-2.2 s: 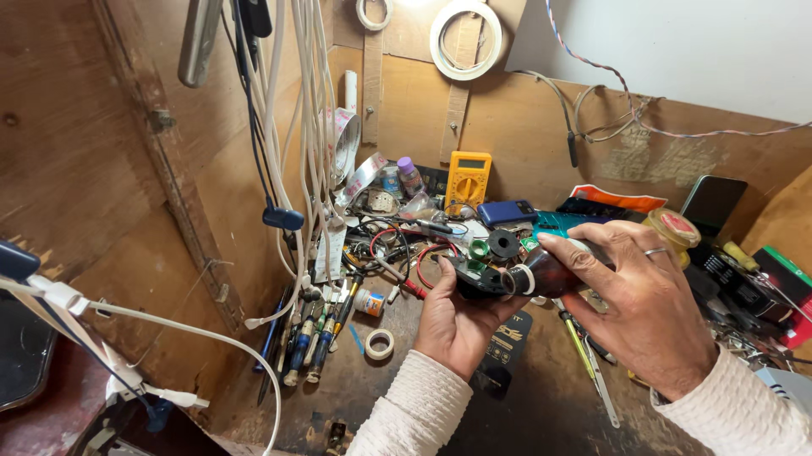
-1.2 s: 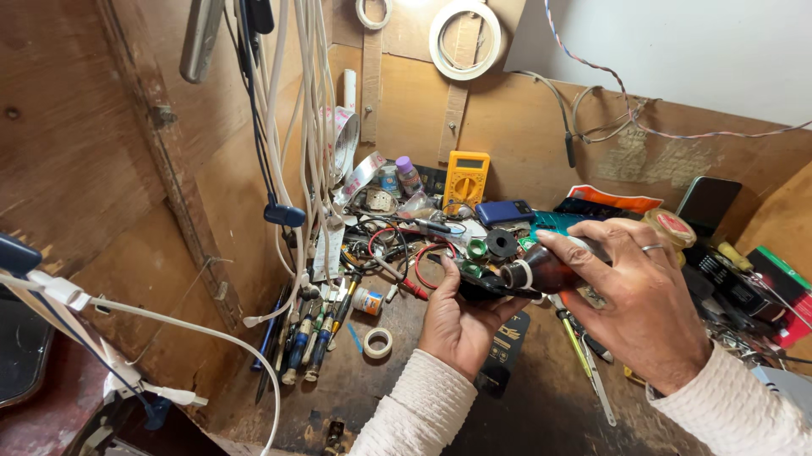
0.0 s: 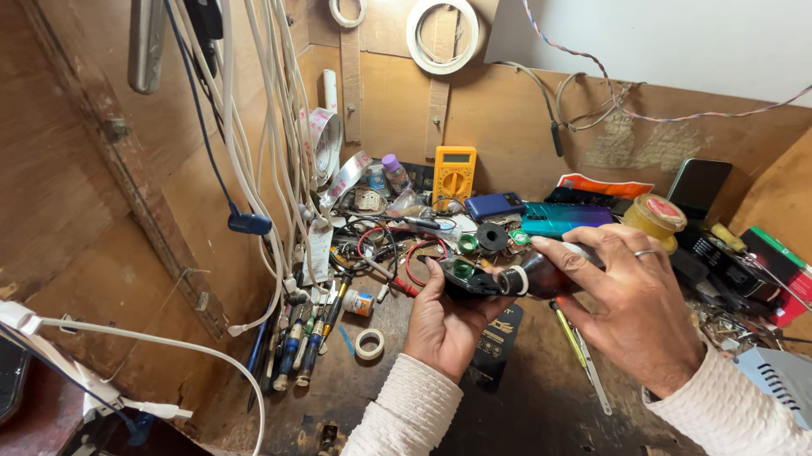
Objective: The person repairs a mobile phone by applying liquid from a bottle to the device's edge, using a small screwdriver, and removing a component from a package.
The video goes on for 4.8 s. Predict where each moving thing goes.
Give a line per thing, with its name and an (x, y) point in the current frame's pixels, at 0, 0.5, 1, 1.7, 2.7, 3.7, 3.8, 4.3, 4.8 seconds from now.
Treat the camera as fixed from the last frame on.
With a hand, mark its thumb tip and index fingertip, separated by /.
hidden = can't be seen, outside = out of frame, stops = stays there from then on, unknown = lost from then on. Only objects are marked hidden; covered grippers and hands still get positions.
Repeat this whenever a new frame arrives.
black smartphone: (467, 279) (466, 276) (467, 270) (461, 269) (463, 267) (464, 276) (465, 283) (464, 297) (478, 317)
brown bottle: (547, 272) (555, 274) (569, 276) (557, 279) (573, 280) (608, 256) (614, 250) (585, 252) (588, 250)
left hand: (427, 259)/(471, 252) (425, 260)/(465, 257) (424, 261)/(463, 248) (421, 258)/(463, 248) (417, 259)/(463, 243) (425, 266)/(466, 251) (427, 267)/(466, 253) (423, 274)/(458, 267) (443, 277)/(473, 283)
right hand: (560, 304)/(539, 237) (564, 304)/(546, 240) (579, 305)/(561, 242) (567, 308)/(546, 245) (579, 307)/(564, 248) (590, 277)/(616, 232) (596, 266)/(621, 232) (567, 258)/(594, 238) (591, 256)/(629, 237)

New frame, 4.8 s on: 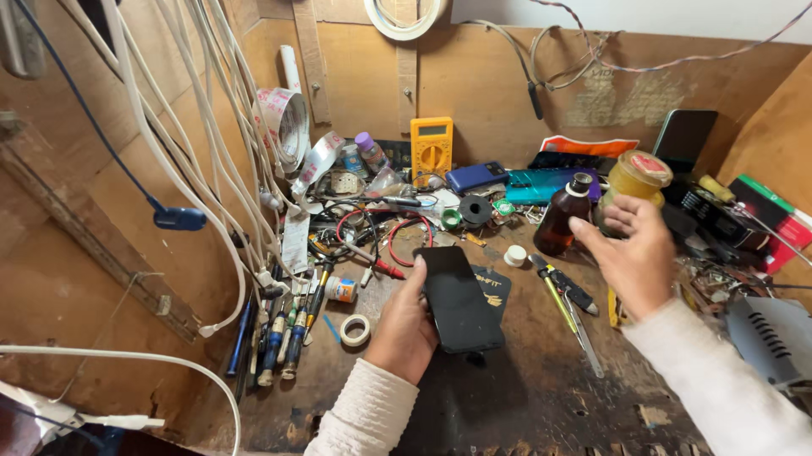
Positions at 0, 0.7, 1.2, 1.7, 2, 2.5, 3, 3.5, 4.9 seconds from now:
black smartphone: (458, 298) (437, 294) (450, 281) (470, 248) (460, 248) (447, 243) (445, 247) stops
black COMFIT screen protector card: (490, 298) (487, 309) (528, 279) (552, 274) (570, 261) (576, 266) (569, 273) (554, 292) (543, 299)
left hand: (418, 261)/(450, 264) (391, 260)/(421, 259) (408, 243)/(433, 235) (440, 229)/(459, 219) (417, 232)/(456, 217) (402, 230)/(449, 209) (405, 233)/(448, 215) (405, 238)/(448, 220) (403, 239)/(452, 225)
right hand: (569, 223)/(607, 198) (488, 323)/(519, 273) (550, 274)/(558, 253) (542, 293)/(556, 282) (543, 285)/(558, 292) (535, 293)/(534, 286) (520, 296)/(522, 278) (508, 299)/(504, 294) (499, 299)/(492, 299)

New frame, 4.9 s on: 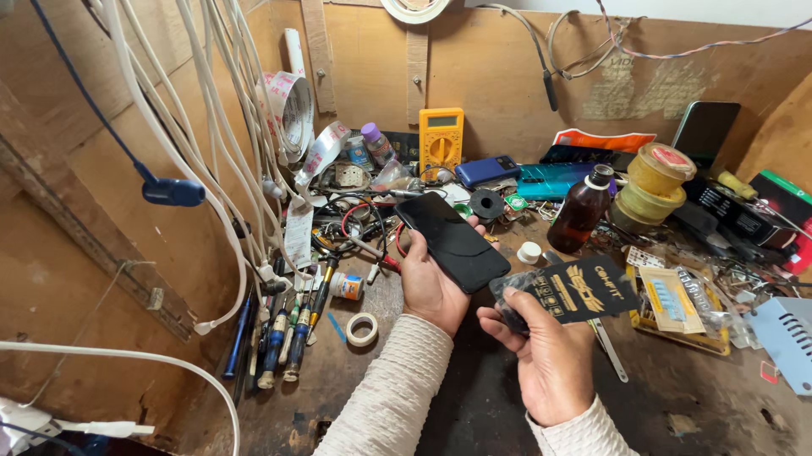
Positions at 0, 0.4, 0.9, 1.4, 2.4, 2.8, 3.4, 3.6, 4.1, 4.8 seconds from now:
black COMFIT screen protector card: (567, 293) (560, 296) (569, 297) (579, 296) (570, 302) (561, 304) (542, 311) (536, 316) (526, 319) (557, 304)
left hand: (409, 229)/(462, 216) (410, 232)/(461, 218) (410, 235)/(461, 220) (412, 237)/(464, 220) (412, 240)/(467, 224) (408, 240)/(468, 228) (409, 239)/(465, 230) (408, 240)/(453, 231) (410, 236)/(452, 230) (439, 221)/(458, 216)
right hand: (516, 293)/(507, 293) (508, 298)/(503, 297) (517, 297)/(510, 297) (521, 294)/(516, 294) (510, 300)/(506, 297) (501, 304)/(497, 301) (492, 311)/(482, 312) (494, 311)/(487, 315) (497, 306)/(494, 311) (523, 288)/(519, 288)

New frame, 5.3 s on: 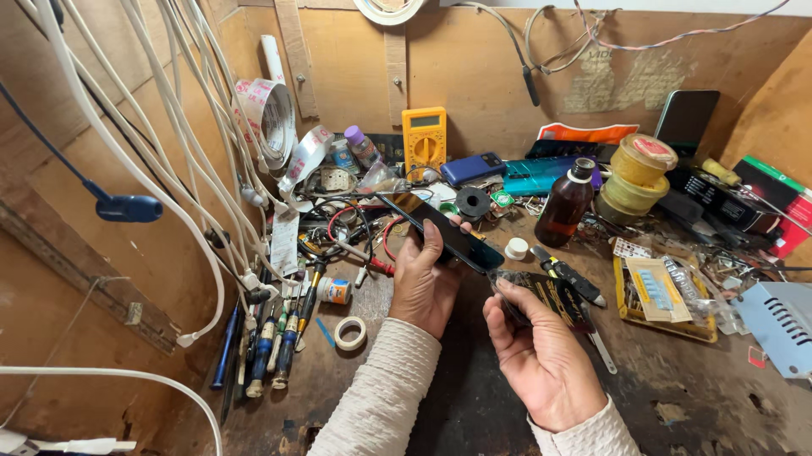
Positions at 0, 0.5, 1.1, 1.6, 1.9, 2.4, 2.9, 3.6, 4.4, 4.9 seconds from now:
black COMFIT screen protector card: (543, 300) (538, 300) (536, 302) (568, 296) (576, 292) (620, 290) (581, 281) (571, 296) (616, 285) (593, 288)
left hand: (427, 220)/(442, 211) (427, 223)/(434, 210) (433, 223)/(431, 204) (429, 224)/(443, 209) (441, 227)/(444, 211) (430, 229)/(438, 214) (430, 228)/(443, 208) (439, 232)/(441, 203) (442, 230)/(443, 202) (399, 231)/(446, 206)
right hand: (509, 284)/(505, 286) (506, 284)/(506, 287) (511, 283)/(509, 285) (513, 282)/(515, 274) (520, 274)/(521, 271) (562, 276)/(554, 278) (528, 274)/(523, 273) (526, 286)/(524, 291) (541, 285)/(543, 281) (520, 290)/(523, 285)

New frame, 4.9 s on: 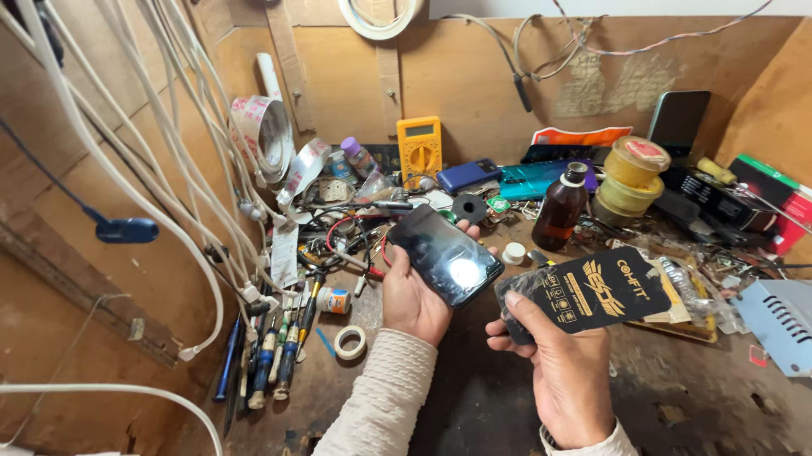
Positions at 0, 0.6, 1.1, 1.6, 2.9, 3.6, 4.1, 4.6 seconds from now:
black smartphone: (444, 255) (431, 258) (433, 260) (435, 260) (448, 265) (453, 268) (445, 266) (443, 266)
black COMFIT screen protector card: (586, 293) (583, 288) (593, 290) (584, 295) (580, 281) (576, 275) (582, 277) (574, 290)
left hand: (396, 241)/(442, 215) (377, 238)/(436, 220) (409, 228)/(441, 232) (412, 226)/(444, 232) (393, 233)/(459, 234) (398, 237)/(467, 237) (394, 239)/(451, 230) (390, 242)/(452, 233)
right hand: (514, 297)/(517, 292) (507, 305)/(508, 293) (511, 309)/(515, 301) (505, 314)/(513, 308) (506, 310)/(514, 306) (506, 302)/(512, 298) (507, 305)/(511, 303) (507, 316)/(512, 313)

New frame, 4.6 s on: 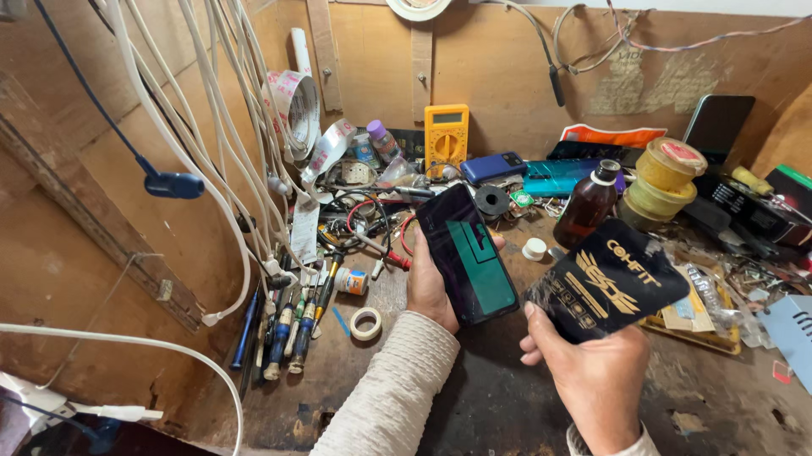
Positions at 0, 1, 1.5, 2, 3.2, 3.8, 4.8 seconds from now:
black COMFIT screen protector card: (605, 285) (589, 247) (611, 264) (542, 264) (533, 256) stops
left hand: (414, 225)/(477, 222) (422, 225)/(487, 225) (415, 224)/(481, 225) (407, 227)/(459, 220) (423, 220)/(454, 220) stops
right hand: (531, 307)/(536, 304) (522, 278)/(530, 256) (548, 297)/(551, 290) (531, 287)/(537, 280) (498, 304)/(498, 293) (495, 308)/(497, 295) (500, 311)/(501, 293)

